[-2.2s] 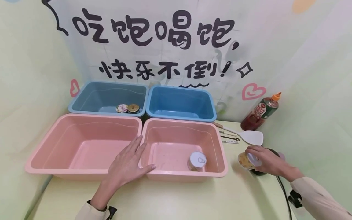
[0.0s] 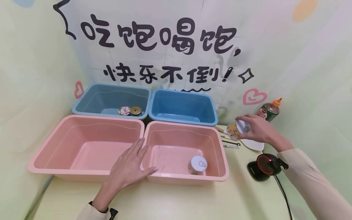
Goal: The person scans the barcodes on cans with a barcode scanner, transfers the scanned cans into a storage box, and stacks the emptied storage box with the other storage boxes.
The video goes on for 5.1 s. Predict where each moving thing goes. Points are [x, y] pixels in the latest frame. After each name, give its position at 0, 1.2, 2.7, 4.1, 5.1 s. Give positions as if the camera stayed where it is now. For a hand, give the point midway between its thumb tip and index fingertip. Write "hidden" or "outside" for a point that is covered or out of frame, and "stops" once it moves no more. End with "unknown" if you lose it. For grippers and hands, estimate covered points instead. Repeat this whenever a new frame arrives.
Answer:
yellow-labeled can: [237, 129] [198, 106] [182, 113] [180, 115] hidden
right hand: [238, 129] [198, 102] [182, 113] [179, 116] [185, 118]

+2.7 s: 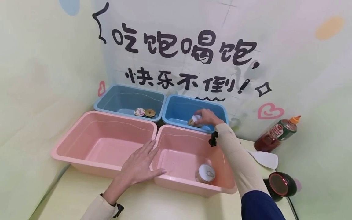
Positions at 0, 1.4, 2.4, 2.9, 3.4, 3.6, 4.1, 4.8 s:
right hand: [194, 120] [191, 123] [197, 126] [196, 119] [195, 117] [195, 119] [193, 137] [191, 162]

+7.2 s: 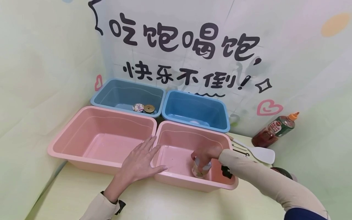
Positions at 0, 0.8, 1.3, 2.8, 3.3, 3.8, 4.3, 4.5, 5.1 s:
green-labeled can: [201, 167] [204, 154] [212, 147] [259, 154] [257, 164] [257, 168] [260, 173] stops
right hand: [197, 167] [201, 154] [211, 148] [262, 154] [259, 164] [261, 170] [265, 175] stops

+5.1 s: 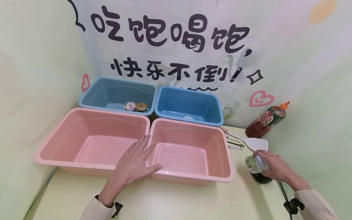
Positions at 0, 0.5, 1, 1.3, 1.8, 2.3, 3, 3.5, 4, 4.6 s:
green-labeled can: [256, 164] [254, 158] [249, 143] [246, 135] [231, 120] [213, 109] [189, 103] [178, 108] [173, 110] [171, 113]
right hand: [260, 167] [256, 158] [252, 142] [248, 133] [232, 117] [214, 106] [189, 99] [177, 104] [171, 110] [170, 112]

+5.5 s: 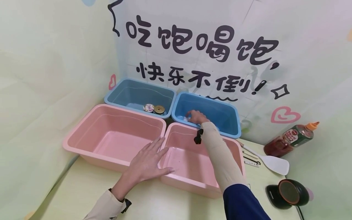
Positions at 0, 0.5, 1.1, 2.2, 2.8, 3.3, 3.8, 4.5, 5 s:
right hand: [186, 118] [187, 119] [196, 118] [219, 100] unknown

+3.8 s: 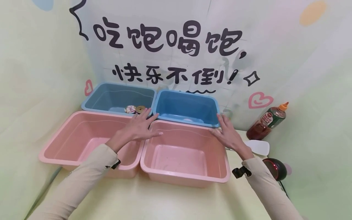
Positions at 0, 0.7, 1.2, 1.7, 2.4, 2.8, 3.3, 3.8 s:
smaller pink storage box: [185, 153] [185, 153] [186, 154] [194, 154] [200, 147] [195, 134] [175, 111] [137, 105]
left hand: [160, 123] [159, 138] [159, 138] [163, 135] [159, 125] [147, 112] [119, 91] [75, 88]
right hand: [215, 121] [215, 139] [220, 141] [230, 142] [244, 135] [247, 118] [232, 93] [199, 91]

